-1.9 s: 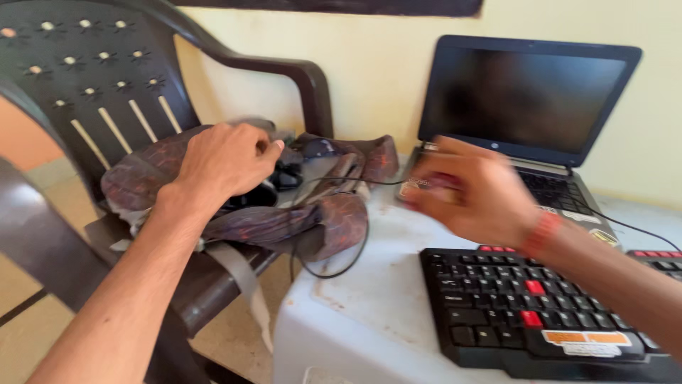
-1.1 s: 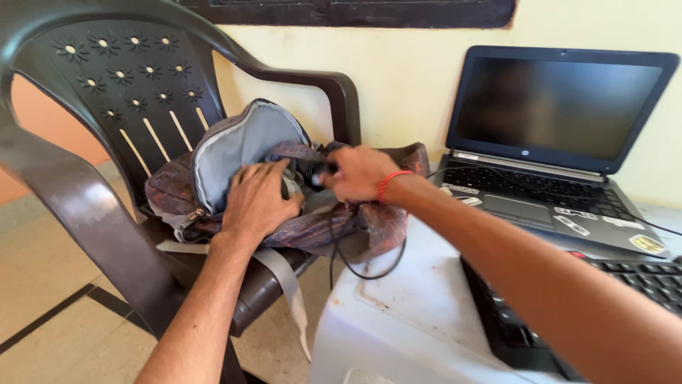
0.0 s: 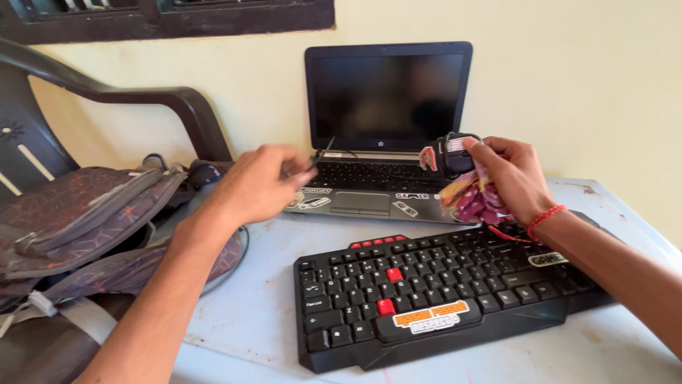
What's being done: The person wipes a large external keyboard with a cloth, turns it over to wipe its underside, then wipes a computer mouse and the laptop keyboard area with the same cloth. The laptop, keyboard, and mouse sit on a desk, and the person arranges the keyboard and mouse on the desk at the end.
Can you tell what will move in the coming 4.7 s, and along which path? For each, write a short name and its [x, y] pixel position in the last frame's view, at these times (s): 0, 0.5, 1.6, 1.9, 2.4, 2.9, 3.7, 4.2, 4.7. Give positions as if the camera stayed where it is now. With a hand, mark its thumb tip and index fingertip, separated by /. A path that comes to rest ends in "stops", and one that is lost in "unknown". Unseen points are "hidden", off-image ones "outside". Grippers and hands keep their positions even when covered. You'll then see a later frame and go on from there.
black wired mouse with stickers: [450, 157] [456, 156] [406, 165] [409, 159] [399, 145] [374, 148] [378, 149] [401, 159] [361, 142]
pink patterned cloth: [476, 199] [481, 199] [489, 189] [428, 202] [488, 180] [507, 175] [466, 201] [448, 235] [484, 190]
left hand: [310, 175]/[305, 171] [360, 146]/[351, 102] [409, 182]/[394, 147] [407, 181]/[391, 152] [387, 157]/[375, 129] [365, 154]/[355, 139] [362, 140]/[365, 141] [391, 168]/[385, 140] [339, 132]/[339, 127]
right hand: [471, 143]/[474, 170] [485, 139]/[470, 156] [491, 148]/[503, 140] [402, 210]/[415, 192] [504, 136]/[489, 149] [534, 130]/[570, 106] [457, 168]/[453, 171] [422, 222]/[401, 194] [488, 141]/[477, 160]

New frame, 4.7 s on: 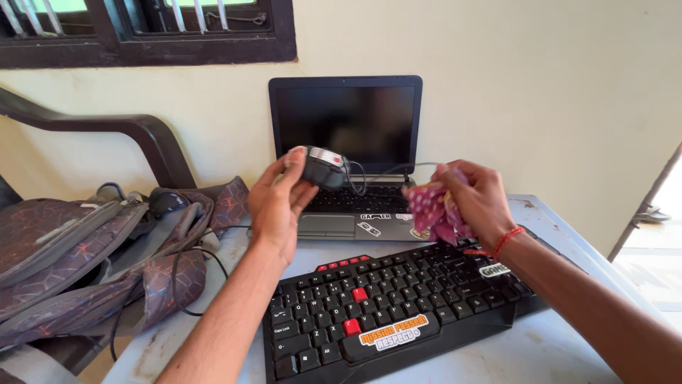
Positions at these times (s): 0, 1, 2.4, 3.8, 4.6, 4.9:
black wired mouse with stickers: [322, 167] [322, 163] [372, 197] [370, 207] [353, 190] [372, 216]
pink patterned cloth: [438, 210] [459, 190] [389, 228] [397, 227] [395, 213] [405, 229]
left hand: [299, 159]/[300, 153] [295, 155]/[300, 152] [364, 201]/[371, 174] [361, 200]/[368, 186] [333, 173]/[345, 168] [365, 199]/[368, 186]
right hand: [439, 165]/[431, 182] [455, 165]/[470, 153] [376, 226]/[384, 204] [389, 202]/[392, 223] [408, 189]/[393, 206] [425, 183]/[391, 198]

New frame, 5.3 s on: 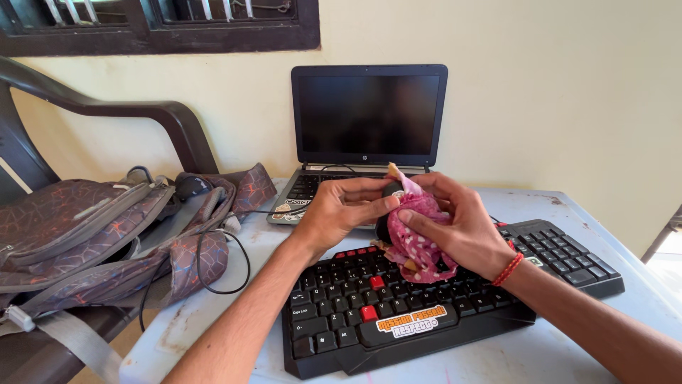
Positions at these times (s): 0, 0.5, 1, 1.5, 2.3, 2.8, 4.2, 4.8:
black wired mouse with stickers: [389, 211] [394, 214] [407, 210] [392, 194] [397, 197] [392, 205] [391, 208] [399, 204]
pink patterned cloth: [418, 233] [417, 226] [394, 183] [338, 176] [371, 175] [363, 197] [362, 201] [369, 199]
left hand: [393, 204]/[397, 180] [411, 226]/[408, 201] [360, 169]/[375, 169] [301, 161]/[317, 167] [378, 180]/[373, 159] [380, 171]/[381, 183] [368, 166]/[373, 183] [382, 180]/[377, 189]
right hand: [404, 217]/[402, 188] [412, 198]/[415, 202] [430, 190]/[408, 178] [406, 210]/[399, 188] [404, 215]/[399, 178] [400, 225]/[390, 183] [400, 224]/[391, 193] [402, 217]/[394, 187]

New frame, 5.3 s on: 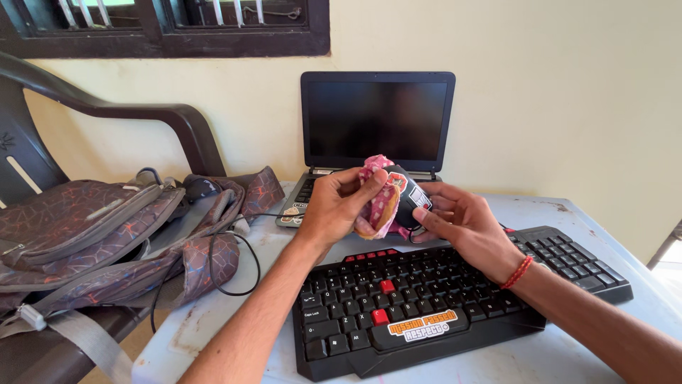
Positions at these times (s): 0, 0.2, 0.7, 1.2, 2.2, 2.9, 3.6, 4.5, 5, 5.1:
black wired mouse with stickers: [407, 197] [409, 193] [411, 188] [412, 201] [404, 199] [400, 214] [399, 202] [379, 206] [385, 200] [385, 200]
pink patterned cloth: [376, 198] [378, 198] [362, 192] [379, 188] [365, 189] [365, 197] [347, 173] [375, 176] stops
left hand: [380, 177]/[387, 182] [386, 183]/[392, 178] [359, 161]/[361, 168] [386, 184]/[388, 165] [366, 184]/[373, 161] [369, 184]/[368, 169] [338, 177]/[343, 153] [373, 174]/[385, 170] [383, 182]/[388, 177] [379, 176]/[386, 177]
right hand: [417, 213]/[408, 189] [420, 210]/[411, 187] [424, 204]/[416, 183] [418, 215]/[413, 188] [416, 216]/[411, 190] [407, 233]/[401, 204] [407, 211]/[414, 183] [396, 196]/[392, 176] [401, 197]/[397, 167] [399, 196]/[396, 167]

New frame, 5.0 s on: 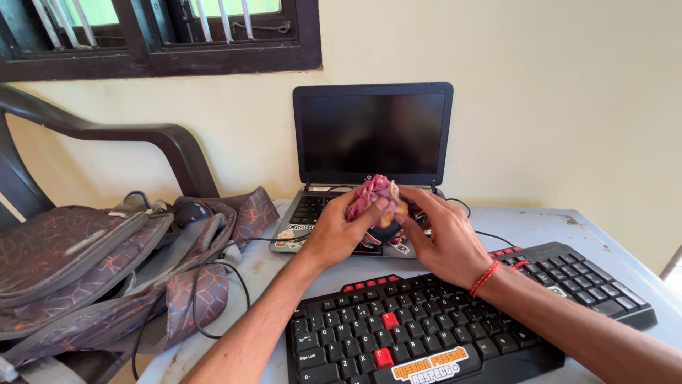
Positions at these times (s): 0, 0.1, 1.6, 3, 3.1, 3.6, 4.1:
black wired mouse with stickers: [386, 224] [386, 224] [400, 226] [390, 207] [397, 204] [420, 220] [410, 216]
pink patterned cloth: [376, 198] [374, 196] [374, 205] [357, 195] [356, 194] [386, 222] [367, 230]
left hand: [383, 204]/[388, 198] [378, 197]/[386, 197] [396, 222]/[391, 222] [367, 193]/[377, 190] [365, 193]/[371, 184] [394, 222]/[394, 193] [377, 200]/[382, 203]
right hand: [403, 220]/[397, 188] [400, 220]/[396, 188] [421, 203]/[420, 174] [389, 238]/[400, 195] [390, 233]/[409, 192] [410, 227]/[404, 199] [394, 236]/[399, 197]

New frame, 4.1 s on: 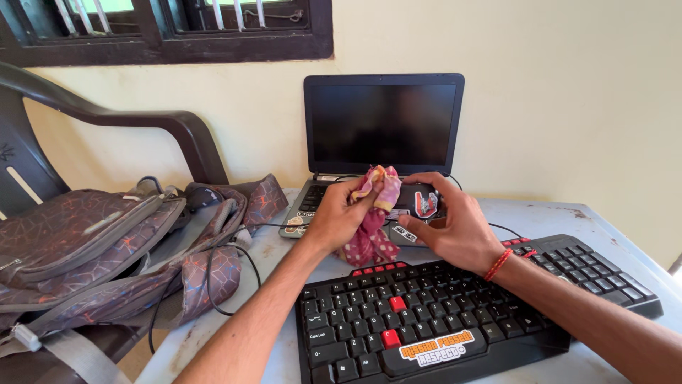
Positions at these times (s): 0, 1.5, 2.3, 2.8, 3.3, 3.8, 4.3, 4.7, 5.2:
pink patterned cloth: [374, 215] [370, 214] [365, 218] [369, 221] [368, 218] [369, 216] [367, 206] [394, 212] [398, 205]
left hand: [384, 186]/[390, 190] [383, 196]/[383, 191] [381, 211]/[384, 197] [386, 221]/[385, 199] [385, 215]/[386, 190] [385, 199]/[388, 196] [369, 187]/[375, 178] [398, 228]/[401, 202] [398, 201]/[399, 185]
right hand: [401, 222]/[406, 183] [402, 231]/[402, 192] [400, 223]/[404, 189] [404, 229]/[402, 191] [402, 218]/[406, 184] [388, 236]/[399, 188] [395, 223]/[413, 179] [433, 178]/[406, 195] [435, 186]/[413, 182]

